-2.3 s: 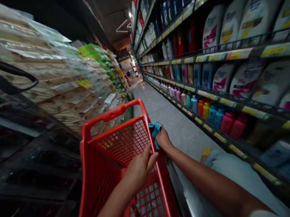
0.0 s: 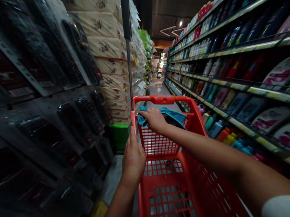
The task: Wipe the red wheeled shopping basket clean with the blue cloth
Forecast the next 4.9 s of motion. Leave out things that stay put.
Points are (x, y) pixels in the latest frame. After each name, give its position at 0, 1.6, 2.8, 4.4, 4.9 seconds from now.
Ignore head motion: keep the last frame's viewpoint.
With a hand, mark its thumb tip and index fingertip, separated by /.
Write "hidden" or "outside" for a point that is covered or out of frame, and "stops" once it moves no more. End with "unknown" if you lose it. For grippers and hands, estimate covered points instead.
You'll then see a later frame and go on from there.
red wheeled shopping basket: (168, 160) (170, 164) (171, 170) (177, 174) (189, 188)
blue cloth: (162, 118) (143, 136) (163, 142) (172, 186) (180, 212)
left hand: (138, 145)/(132, 127) (138, 146)/(131, 127) (139, 144)/(130, 126) (143, 149)/(135, 127) (146, 154)/(136, 130)
right hand: (146, 116)/(138, 110) (140, 141)/(137, 133) (174, 135)/(174, 129) (162, 198)/(161, 187) unknown

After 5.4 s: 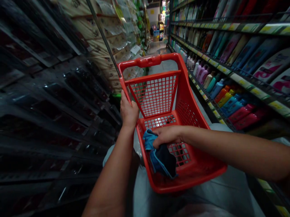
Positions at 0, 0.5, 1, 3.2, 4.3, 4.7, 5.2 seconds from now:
red wheeled shopping basket: (163, 121) (184, 124) stops
blue cloth: (159, 155) (163, 116) (176, 106) (182, 146) (175, 121) (171, 107) (169, 129)
left hand: (133, 103)/(122, 90) (171, 127)/(155, 108) (153, 117)/(149, 107) (168, 116)/(171, 119) (140, 97)/(137, 105) (178, 109)/(164, 96) (159, 107)/(162, 104)
right hand: (155, 152)/(154, 147) (160, 102)/(157, 106) (207, 88)/(196, 90) (176, 139)/(166, 137) (197, 113)/(196, 118) (169, 97)/(169, 104) (178, 144)/(173, 108)

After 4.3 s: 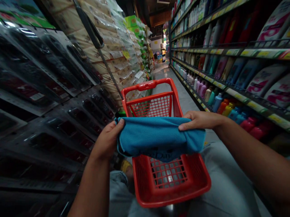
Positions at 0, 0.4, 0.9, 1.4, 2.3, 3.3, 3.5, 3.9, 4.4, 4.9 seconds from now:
red wheeled shopping basket: (161, 142) (161, 142) (161, 142) (161, 142) (161, 142) (161, 132) (159, 131) (165, 126) (163, 116) (163, 116)
blue cloth: (159, 138) (159, 126) (157, 145) (159, 132) (172, 165) (192, 144) (186, 154) (186, 143) (182, 152) (185, 125)
left hand: (130, 121)/(132, 124) (161, 128)/(154, 116) (150, 126)/(154, 122) (165, 143)/(166, 138) unknown
right hand: (177, 131)/(181, 135) (157, 117)/(158, 123) (165, 159)/(158, 127) (167, 138)/(164, 141) (182, 141)/(162, 143) (185, 151)/(183, 144) (179, 152)/(177, 143) (187, 131)/(185, 132) (183, 142)/(183, 139) (187, 118)/(188, 117)

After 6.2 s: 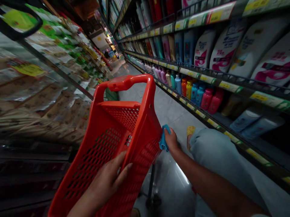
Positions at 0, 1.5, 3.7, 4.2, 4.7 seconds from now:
red wheeled shopping basket: (120, 145) (99, 160) (119, 155) (123, 153) (110, 166)
blue cloth: (164, 138) (151, 110) hidden hidden hidden
left hand: (129, 168)/(130, 158) (97, 190)/(106, 209) (128, 187)/(119, 161) (126, 183)/(118, 160) (123, 193)/(122, 165)
right hand: (165, 126)/(163, 127) (125, 117)/(126, 112) unknown

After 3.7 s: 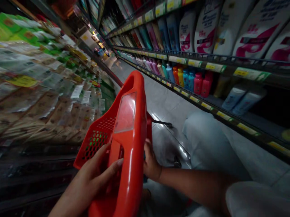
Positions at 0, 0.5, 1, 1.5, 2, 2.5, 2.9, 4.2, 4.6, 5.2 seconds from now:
red wheeled shopping basket: (116, 142) (120, 140) (106, 152) (100, 165) (73, 193) outside outside hidden hidden (94, 159)
blue cloth: hidden hidden hidden (142, 101) (154, 119) (135, 194) outside (126, 185) (144, 170) (134, 142)
left hand: (122, 161)/(116, 146) (120, 158)/(115, 146) (118, 165)/(119, 149) (102, 192)/(112, 166) unknown

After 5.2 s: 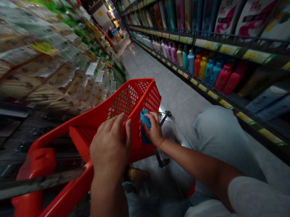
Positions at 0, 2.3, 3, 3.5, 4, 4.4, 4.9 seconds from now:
red wheeled shopping basket: (111, 130) (119, 124) (118, 119) (118, 125) (123, 125) (125, 124) (120, 133)
blue cloth: (145, 124) hidden (182, 115) (171, 99) (177, 129) (178, 125) (181, 127)
left hand: (127, 127)/(122, 119) (118, 134)/(113, 142) (148, 128)/(144, 130) (173, 132)/(170, 137) (173, 133)/(170, 139) (169, 148)/(167, 153) (155, 182)/(153, 179)

